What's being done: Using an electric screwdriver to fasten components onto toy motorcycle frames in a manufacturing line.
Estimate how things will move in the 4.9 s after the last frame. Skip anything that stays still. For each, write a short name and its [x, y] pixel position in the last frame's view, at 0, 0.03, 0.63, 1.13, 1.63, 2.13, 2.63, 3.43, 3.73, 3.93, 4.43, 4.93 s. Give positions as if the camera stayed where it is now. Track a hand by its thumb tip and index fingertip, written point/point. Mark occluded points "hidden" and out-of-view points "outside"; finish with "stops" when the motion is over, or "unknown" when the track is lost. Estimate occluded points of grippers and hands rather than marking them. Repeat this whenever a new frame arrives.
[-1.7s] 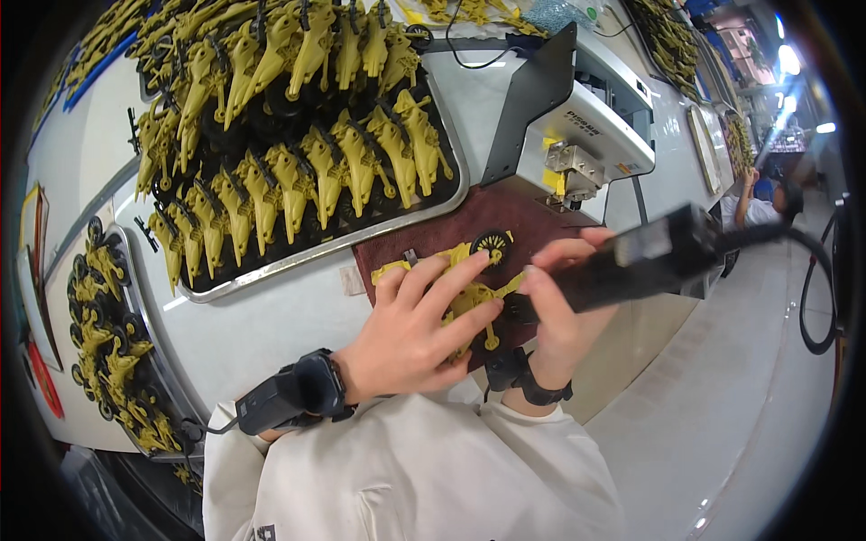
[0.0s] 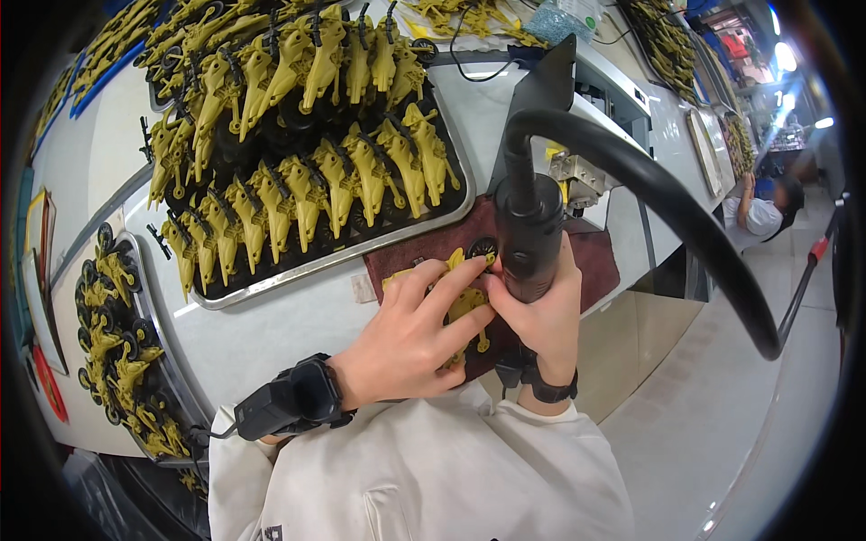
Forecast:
black electric screwdriver: [529, 233] [527, 232] [524, 229] [521, 229] [733, 176] [736, 246] [680, 229] [698, 287] [715, 205] [703, 190] [648, 330] [615, 303]
yellow toy motorcycle: [457, 300] [457, 300] [458, 299] [454, 302] [458, 303] [457, 295] [108, 372] hidden hidden hidden hidden hidden
yellow toy motorcycle: hidden hidden hidden hidden hidden hidden hidden [82, 236] [456, 302] [449, 282] stops
left hand: [451, 352]/[484, 313] [451, 352]/[483, 314] [448, 343]/[484, 306] [438, 349]/[480, 315] [453, 350]/[482, 305] [452, 344]/[474, 286] [120, 396]/[83, 369] [134, 257]/[75, 156] [463, 325]/[472, 265] [475, 316]/[455, 239] [457, 336]/[473, 267] [453, 338]/[468, 292]
right hand: [494, 273]/[518, 239] [494, 272]/[518, 240] [502, 269]/[519, 244] [500, 278]/[518, 244] [671, 168]/[682, 163] [739, 222]/[750, 166] [734, 258]/[700, 173] [735, 315]/[726, 234] [747, 212]/[728, 151] [727, 185]/[701, 138] [668, 407]/[676, 246] [611, 387]/[614, 225]

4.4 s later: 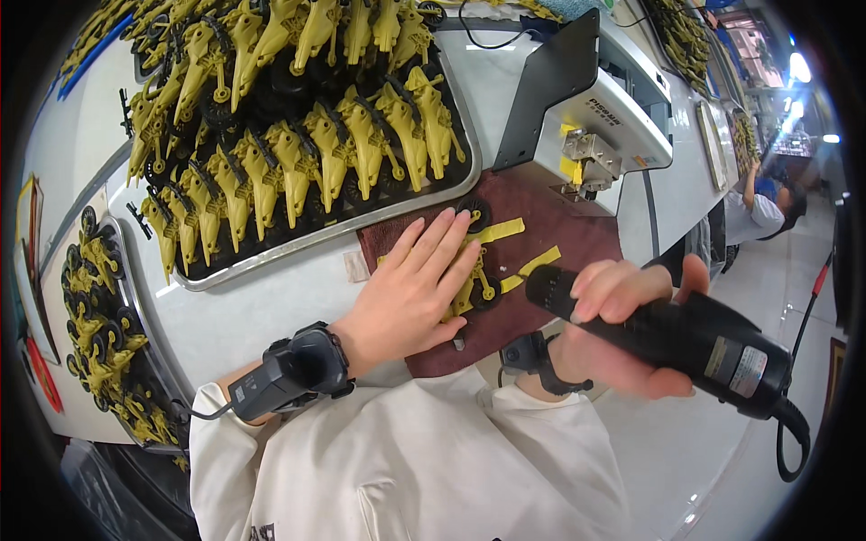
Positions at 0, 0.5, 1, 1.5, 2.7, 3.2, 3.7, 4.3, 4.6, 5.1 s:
black electric screwdriver: [666, 334] [636, 303] [642, 305] [621, 292] [681, 294] [719, 280] [685, 287] [658, 297] [655, 299] [648, 295]
left hand: [456, 321]/[477, 248] [452, 323]/[471, 275] [457, 324]/[478, 277] [459, 325]/[481, 273] [461, 324]/[492, 260] [463, 327]/[496, 261] [463, 325]/[494, 259] [475, 307]/[478, 270] [476, 290]/[474, 267] [468, 286]/[466, 275]
right hand: [678, 416]/[701, 248] [625, 394]/[640, 218] [669, 394]/[671, 234] [629, 378]/[599, 227] [722, 383]/[715, 205] [756, 376]/[764, 214] [734, 369]/[716, 215] [728, 374]/[697, 231] [728, 366]/[700, 232] [722, 364]/[687, 229]

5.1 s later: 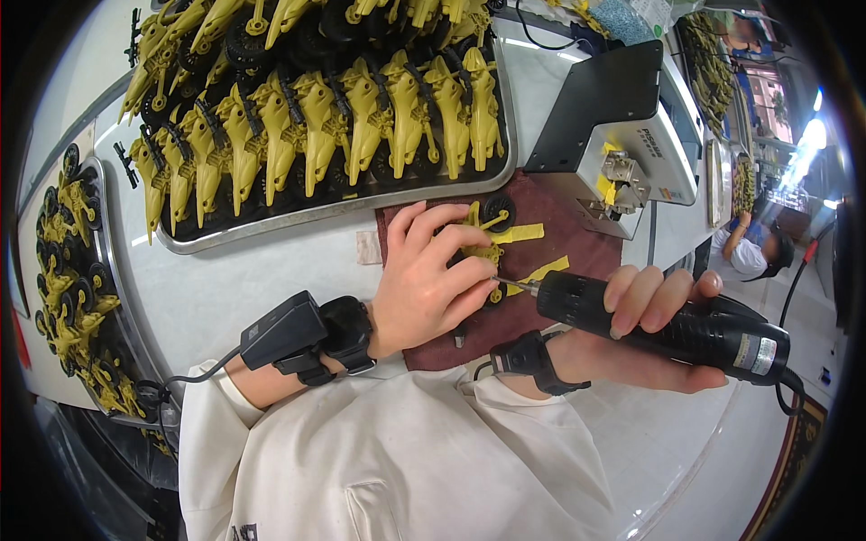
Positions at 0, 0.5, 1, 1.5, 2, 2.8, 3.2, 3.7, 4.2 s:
black electric screwdriver: [668, 326] [683, 329] [648, 317] [634, 314] [744, 251] [666, 241] [744, 288] [639, 388] [630, 369]
left hand: [482, 284]/[485, 273] [484, 306]/[504, 271] [487, 318]/[497, 280] [485, 311]/[498, 266] [491, 316]/[512, 257] stops
right hand: [720, 396]/[716, 275] [726, 412]/[738, 277] [652, 428]/[675, 248] [634, 404]/[640, 244] [781, 297]/[759, 204] [685, 333]/[679, 179] [770, 376]/[783, 254] [640, 466]/[688, 336] [623, 445]/[658, 319]

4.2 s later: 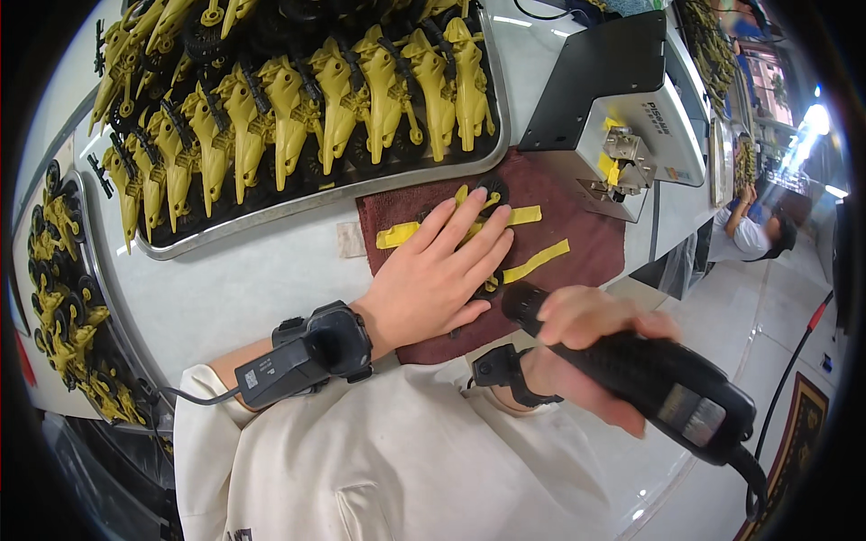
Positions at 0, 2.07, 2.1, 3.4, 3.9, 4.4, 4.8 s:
right hand: [627, 451]/[668, 317] [662, 442]/[673, 316] [662, 444]/[668, 320] [670, 452]/[684, 310] [664, 454]/[668, 317] [657, 459]/[655, 327] [662, 463]/[664, 335]

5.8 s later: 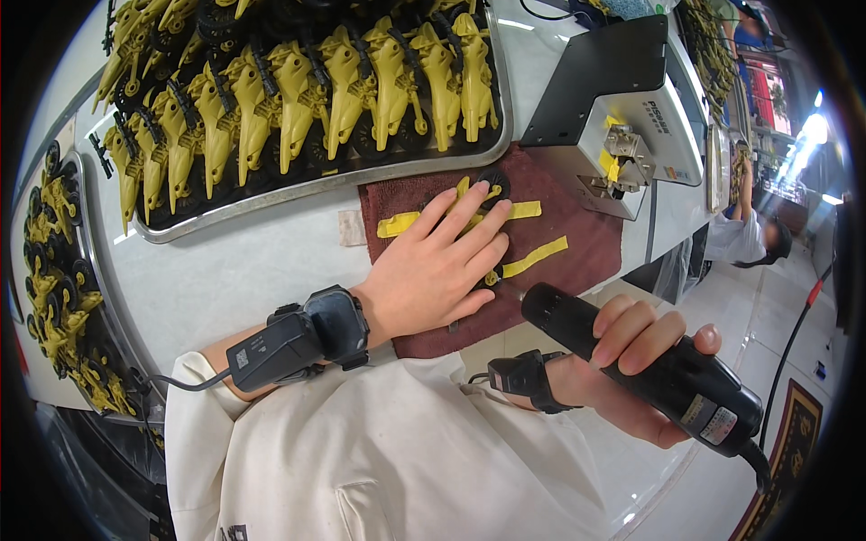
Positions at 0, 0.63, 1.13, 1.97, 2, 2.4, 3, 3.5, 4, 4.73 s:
black electric screwdriver: [645, 368] [642, 370] [639, 360] [629, 358] [632, 357] [751, 259] [628, 390] [611, 400] [627, 405] [649, 253]
yellow toy motorcycle: hidden hidden [465, 229] [470, 227] [471, 226] [469, 228] [465, 231] [466, 236] [459, 244] [68, 356]
right hand: [689, 442]/[722, 331] [681, 452]/[714, 331] [677, 448]/[699, 315] [607, 391]/[660, 309] [615, 387]/[661, 308] [792, 258]/[794, 229] [596, 436]/[681, 346] [553, 434]/[635, 344] [569, 405]/[630, 343] [621, 224]/[660, 208]

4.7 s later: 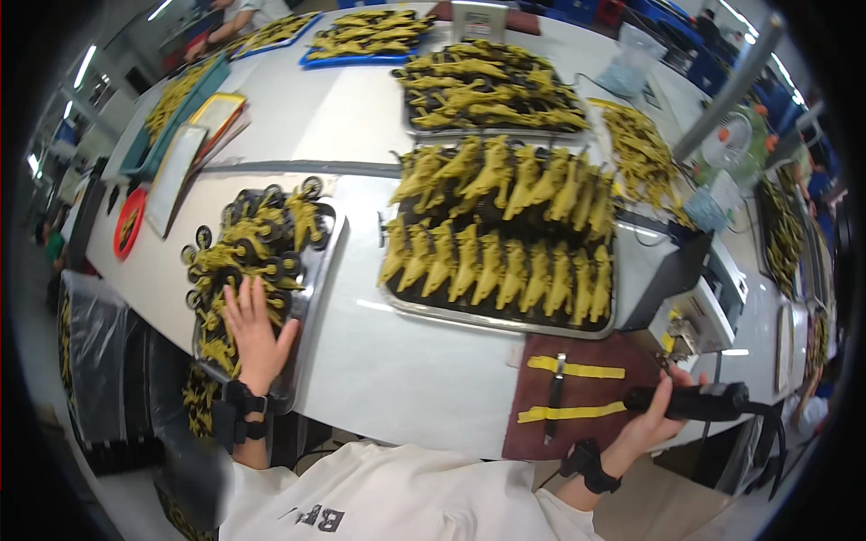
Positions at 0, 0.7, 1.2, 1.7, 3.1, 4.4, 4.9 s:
black electric screwdriver: [690, 402] [685, 421] [689, 425] [761, 402] [675, 404] [671, 376] [749, 406]
yellow toy motorcycle: [250, 300] [257, 265] hidden hidden hidden hidden hidden
yellow toy motorcycle: [456, 176] [485, 186] [452, 224] [566, 394] [570, 389] stops
left hand: [289, 320]/[258, 279] [474, 196]/[507, 150] [479, 279]/[488, 200] [558, 423]/[591, 370] [559, 423]/[590, 379] [561, 421]/[583, 386] [562, 425]/[592, 385]
right hand: [672, 380]/[702, 371] [669, 393]/[702, 385] [677, 398]/[714, 394] [764, 425]/[787, 372] [642, 415]/[674, 360] [639, 377]/[674, 334] [762, 411]/[786, 367]

